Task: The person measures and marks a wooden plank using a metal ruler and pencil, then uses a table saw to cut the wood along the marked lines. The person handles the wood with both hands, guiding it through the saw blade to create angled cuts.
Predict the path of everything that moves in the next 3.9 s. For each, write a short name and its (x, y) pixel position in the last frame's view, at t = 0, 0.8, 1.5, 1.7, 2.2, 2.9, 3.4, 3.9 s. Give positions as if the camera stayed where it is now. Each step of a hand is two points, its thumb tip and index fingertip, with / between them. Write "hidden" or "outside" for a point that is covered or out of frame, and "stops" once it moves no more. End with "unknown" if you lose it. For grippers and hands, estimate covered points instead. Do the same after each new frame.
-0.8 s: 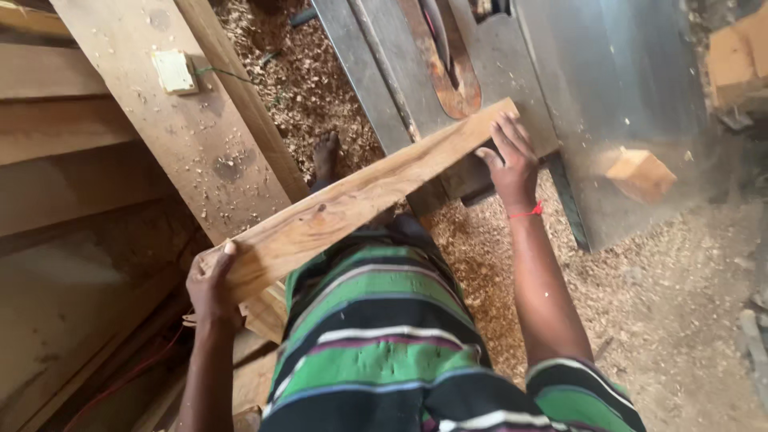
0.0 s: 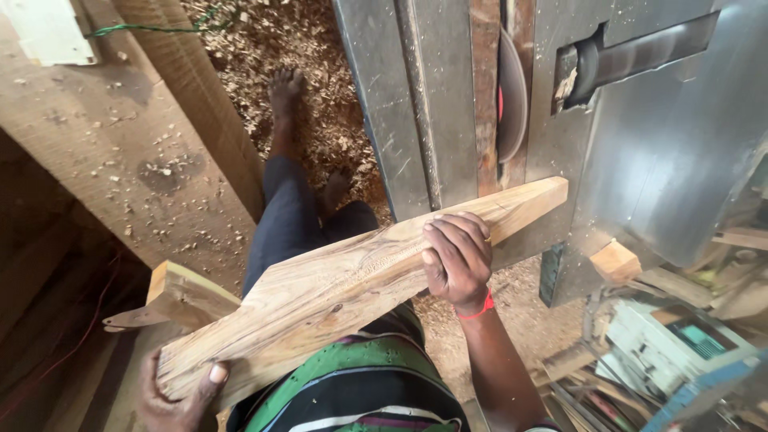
tapered wooden plank: (354, 286) (353, 267) (362, 261) (381, 271) (440, 202) (441, 199) (386, 279) (412, 242)
left hand: (221, 366)/(185, 342) (215, 352)/(179, 328) (219, 343)/(187, 322) (251, 361)/(209, 330) (328, 293)/(309, 269) (292, 369)/(221, 366) outside outside
right hand: (424, 247)/(428, 225) (427, 216)/(428, 209) (437, 214)/(438, 208) (469, 268)/(470, 243) (528, 263)/(540, 220) (481, 259)/(496, 244) (426, 391)/(426, 362) (451, 362)/(457, 336)

